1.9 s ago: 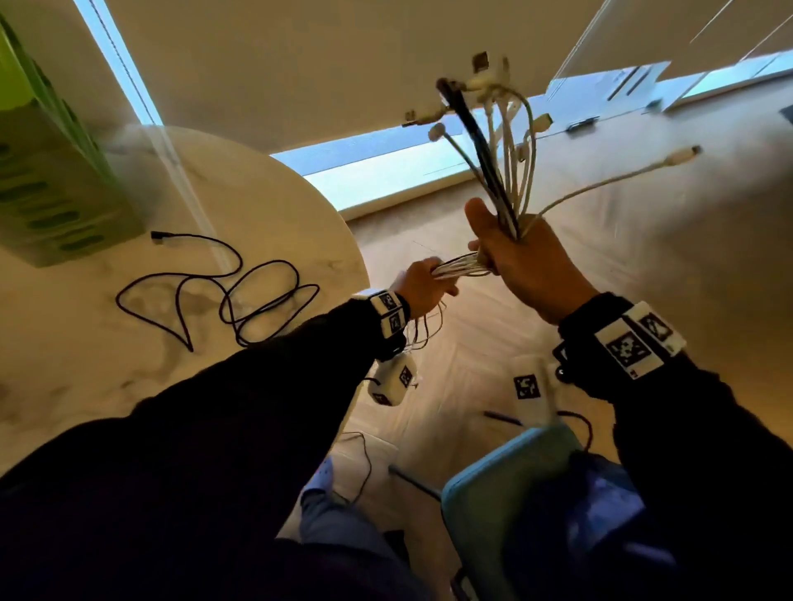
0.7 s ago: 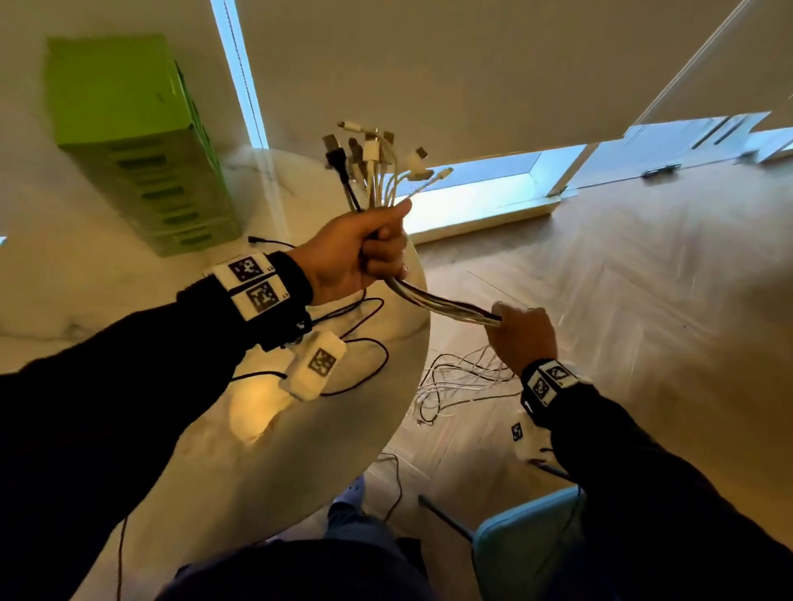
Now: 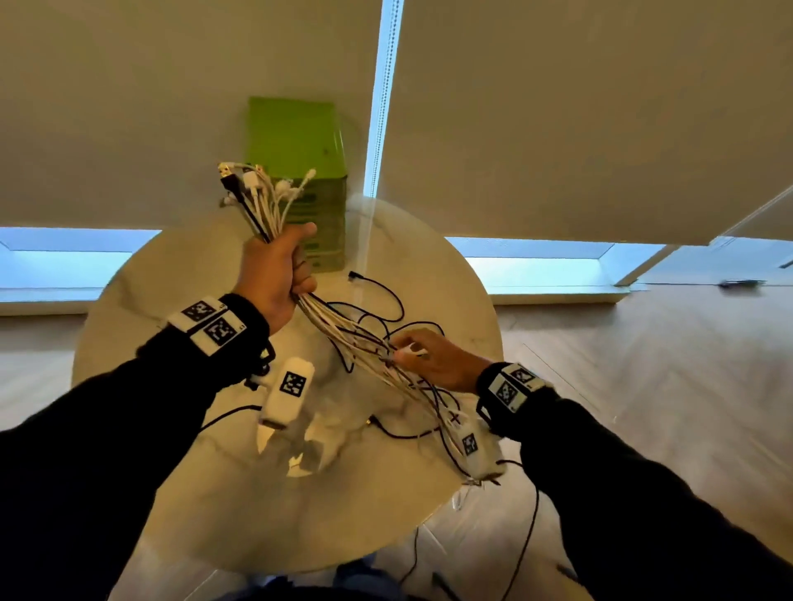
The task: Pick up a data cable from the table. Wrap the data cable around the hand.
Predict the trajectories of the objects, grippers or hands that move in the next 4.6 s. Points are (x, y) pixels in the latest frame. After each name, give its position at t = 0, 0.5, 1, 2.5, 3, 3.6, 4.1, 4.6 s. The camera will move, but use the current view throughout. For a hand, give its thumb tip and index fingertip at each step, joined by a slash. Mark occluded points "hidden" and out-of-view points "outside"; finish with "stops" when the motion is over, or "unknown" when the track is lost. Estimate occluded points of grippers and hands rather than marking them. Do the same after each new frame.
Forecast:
bundle of white and black data cables: (347, 338) (340, 334) (345, 343) (318, 363) (343, 356) (304, 355) (315, 348) (288, 333)
black data cable: (387, 328) (372, 326) (363, 304) (407, 273) (385, 274) (397, 278) (355, 268) (336, 307)
left hand: (313, 231)/(295, 242) (308, 263)/(295, 269) (319, 277)/(301, 288) (238, 222)/(254, 254) (283, 241)/(304, 265) (242, 219)/(252, 242) (288, 231)/(312, 269) (216, 225)/(215, 237)
right hand: (385, 357)/(393, 355) (387, 302)/(391, 288) (369, 252)/(372, 260) (420, 281)/(429, 306) (316, 283)/(311, 307) (411, 276)/(423, 299) (305, 260)/(310, 267) (391, 337)/(400, 349)

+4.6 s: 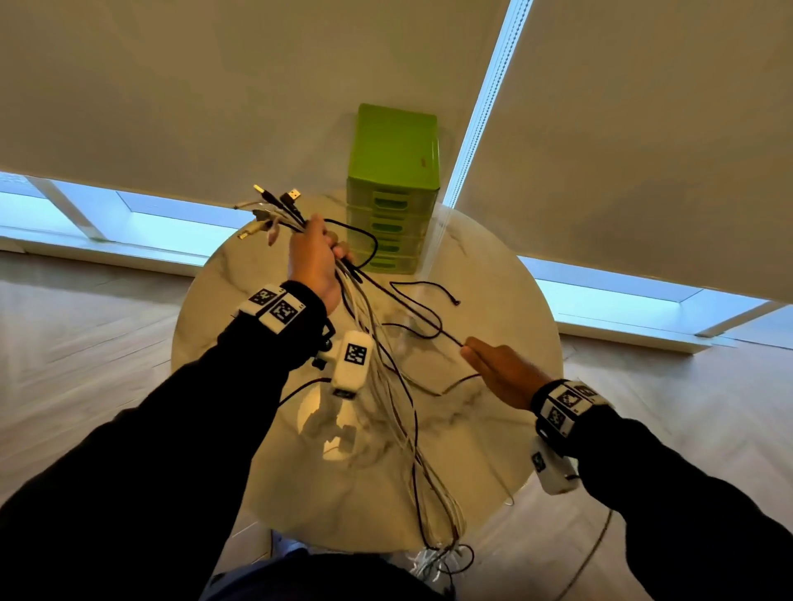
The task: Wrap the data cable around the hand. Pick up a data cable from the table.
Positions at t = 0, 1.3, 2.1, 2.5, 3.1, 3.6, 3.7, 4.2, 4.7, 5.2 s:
bundle of white and black data cables: (368, 328) (333, 327) (483, 366) (573, 406) (610, 419) (591, 401) (583, 396) (571, 381) (559, 367) (575, 379)
black data cable: (415, 312) (411, 305) (528, 385) (596, 450) (661, 389) (653, 366) (667, 372) (609, 358) (607, 393) (617, 373)
left hand: (324, 222)/(323, 233) (293, 237)/(302, 244) (500, 257)/(502, 270) (627, 306)/(609, 328) (659, 329)/(643, 352) (621, 303)/(613, 333) (603, 298)/(605, 329) (591, 304)/(593, 326) (565, 287)/(568, 311) (597, 310)/(598, 337)
right hand: (460, 350)/(466, 363) (498, 350)/(505, 357) (545, 354)/(574, 350) (649, 443)/(659, 450) (639, 375)/(667, 362) (654, 383)/(646, 393) (662, 417)/(657, 424) (615, 352)/(612, 349) (632, 426)/(619, 415) (621, 326)/(610, 308)

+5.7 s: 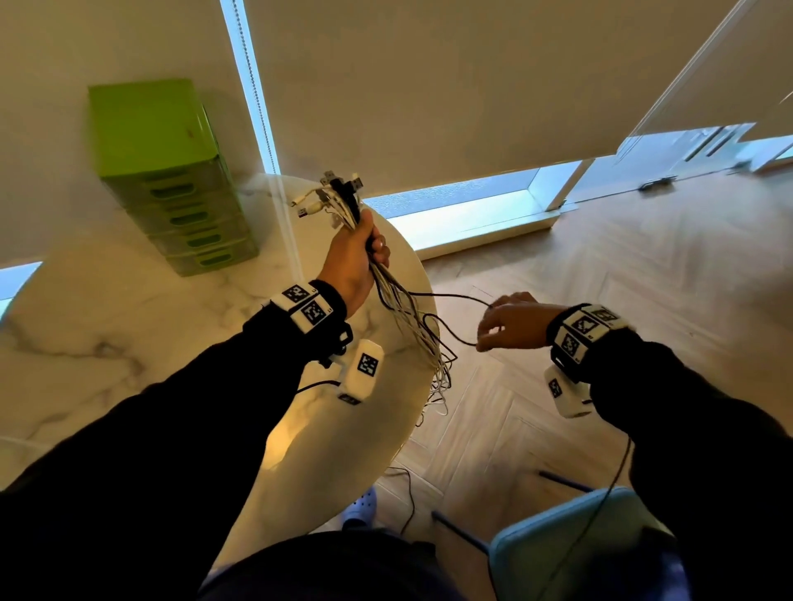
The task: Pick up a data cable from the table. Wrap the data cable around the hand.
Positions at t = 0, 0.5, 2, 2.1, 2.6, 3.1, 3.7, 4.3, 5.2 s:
bundle of white and black data cables: (389, 288) (420, 289) (442, 293) (434, 286) (374, 260) (319, 267) (517, 311) (516, 286) (263, 312)
left hand: (364, 212)/(372, 238) (429, 226)/(426, 254) (460, 220)/(450, 246) (460, 228)/(448, 252) (388, 195)/(384, 227) (373, 342)/(380, 305) (521, 365)/(510, 375) (528, 241)/(541, 229) (219, 210)/(201, 240)
right hand: (473, 346)/(489, 353) (392, 332)/(391, 298) (418, 327)/(419, 282) (398, 321)/(408, 324) (343, 289)/(373, 300) (255, 254)/(301, 282) (490, 227)/(502, 266) (491, 275)/(477, 259) (324, 373)/(327, 331)

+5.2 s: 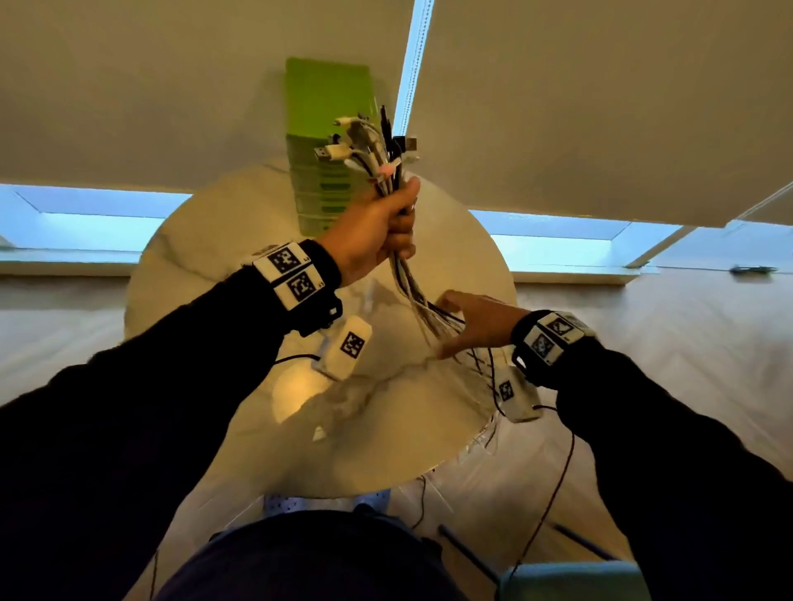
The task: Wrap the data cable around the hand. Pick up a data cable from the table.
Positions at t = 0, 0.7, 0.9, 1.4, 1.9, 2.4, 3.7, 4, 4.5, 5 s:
bundle of white and black data cables: (409, 283) (267, 278) (275, 263) (240, 256) (266, 296) (284, 307) (268, 264) (263, 278) (264, 279) (274, 240)
left hand: (419, 186)/(402, 207) (295, 303)/(338, 283) (326, 328)/(319, 334) (209, 290)/(196, 299) (227, 309)/(202, 327) (264, 297)/(246, 291) (232, 243)/(238, 238) (237, 250)/(244, 233) (237, 241)/(244, 224) (287, 328)/(290, 284)
right hand: (434, 353)/(439, 317) (184, 198)/(223, 189) (196, 160)/(240, 153) (242, 154)/(268, 170) (257, 212)/(286, 222) (243, 268)/(236, 294) (230, 285)/(249, 274) (229, 310)/(248, 301) (242, 308)/(238, 306) (245, 250)/(245, 263)

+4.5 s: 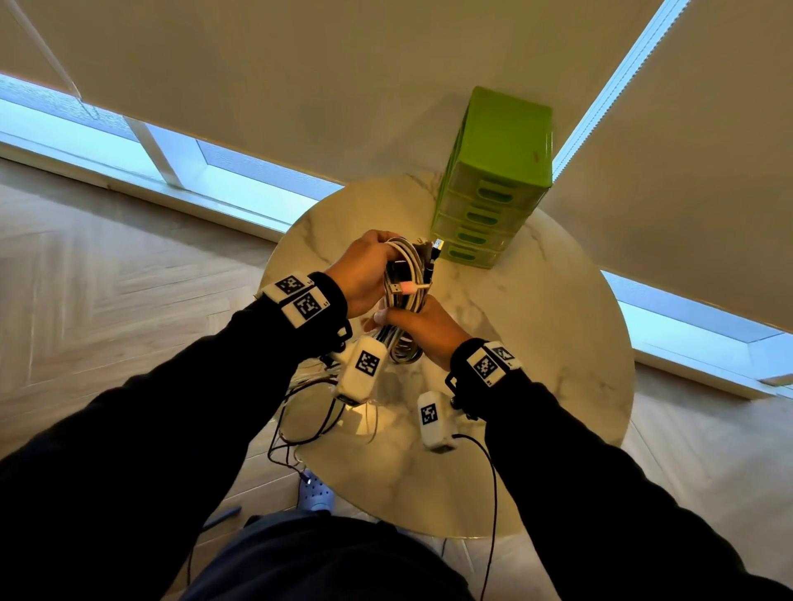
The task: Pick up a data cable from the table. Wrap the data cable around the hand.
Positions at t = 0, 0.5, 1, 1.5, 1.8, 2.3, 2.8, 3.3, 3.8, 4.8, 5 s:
bundle of white and black data cables: (405, 297) (430, 266) (423, 247) (420, 291) (407, 304) (434, 293) (422, 290) (422, 288) (429, 278) (489, 245) (489, 252)
left hand: (393, 256)/(403, 240) (416, 354)/(426, 310) (415, 348)/(388, 344) (378, 342)/(363, 341) (381, 321)/(371, 315) (394, 280)/(391, 277) (390, 251)/(394, 245) (400, 254)/(420, 242) (420, 260)/(419, 230) (430, 277)/(440, 300) (422, 288)/(425, 284)
right hand: (376, 318)/(375, 316) (401, 267)/(398, 281) (394, 252)/(412, 271) (400, 279)/(417, 301) (385, 306)/(397, 319) (422, 316)/(418, 321) (390, 294)/(394, 297) (382, 319)/(388, 282) (399, 296)/(397, 270) (457, 246)/(455, 246) (451, 254)/(451, 251)

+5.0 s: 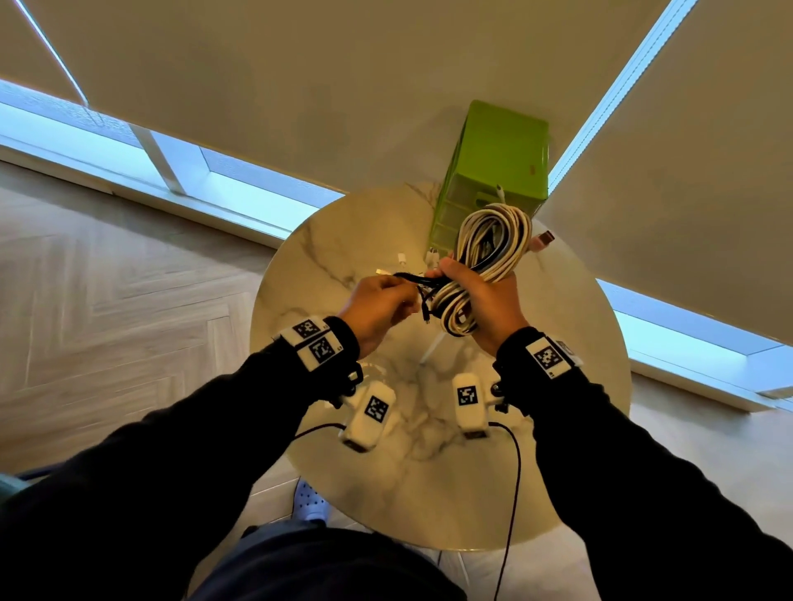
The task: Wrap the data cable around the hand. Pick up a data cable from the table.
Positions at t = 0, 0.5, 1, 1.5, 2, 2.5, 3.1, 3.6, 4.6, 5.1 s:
bundle of white and black data cables: (483, 263) (488, 268) (500, 265) (509, 266) (508, 265) (513, 262) (487, 283) (467, 299) (456, 298) (476, 289)
left hand: (417, 297)/(420, 294) (433, 304)/(433, 298) (424, 318)/(432, 311) (434, 300)/(439, 300) (451, 300)/(425, 296) (395, 290)/(395, 278) (431, 287)/(443, 295) (439, 274)/(440, 304) (431, 286)/(426, 309) (427, 303)/(444, 290)
right hand: (445, 264)/(445, 262) (449, 267)/(449, 264) (463, 262)/(469, 262) (472, 260)/(471, 265) (478, 255)/(477, 267) (482, 259)/(484, 266) (454, 283)/(452, 283) (443, 297)/(436, 290) (420, 324)/(416, 292) (440, 300)/(439, 286)

